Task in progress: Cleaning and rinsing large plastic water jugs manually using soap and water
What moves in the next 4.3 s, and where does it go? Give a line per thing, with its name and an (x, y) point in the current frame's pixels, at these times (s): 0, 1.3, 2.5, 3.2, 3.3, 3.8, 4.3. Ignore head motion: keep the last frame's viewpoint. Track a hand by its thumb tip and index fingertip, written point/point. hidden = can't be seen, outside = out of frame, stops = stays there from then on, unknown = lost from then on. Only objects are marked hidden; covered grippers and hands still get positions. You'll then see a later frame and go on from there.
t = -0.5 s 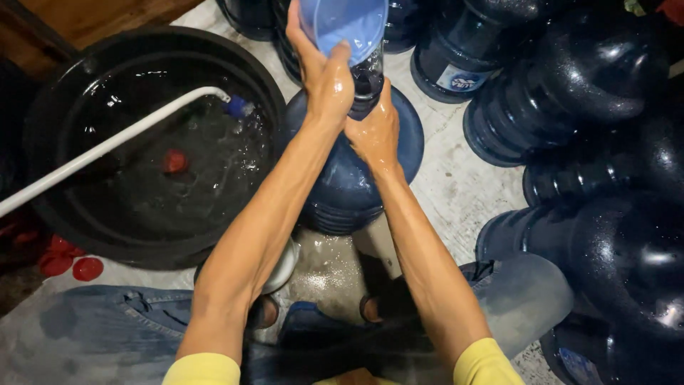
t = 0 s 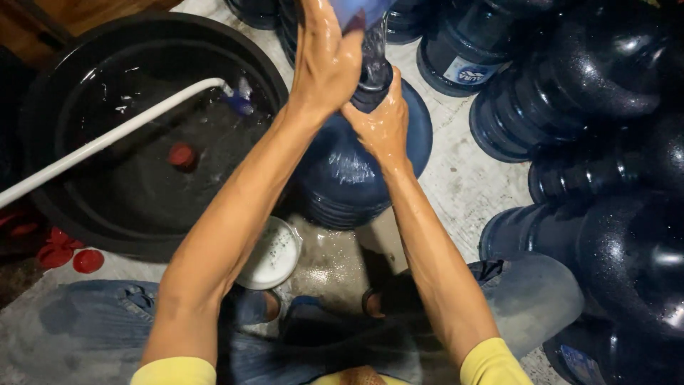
small blue plastic cup: (358, 11) (231, 55) (326, 23) (166, 167) (114, 190) stops
long white-handled brush with blue head: (120, 132) (120, 132) (120, 132) (120, 132) (120, 132) (78, 139) (74, 119)
left hand: (350, 25)/outside (245, 82)/(258, 81) (334, 8)/(281, 27) (214, 166)/(185, 145) (169, 163)/(128, 140) (110, 189)/(67, 151) (82, 158)/(73, 151)
right hand: (340, 99)/(377, 70) (333, 104)/(385, 51) (330, 114)/(404, 47) (345, 109)/(381, 86) (349, 110)/(381, 88) (352, 115)/(378, 96) (352, 116)/(378, 94)

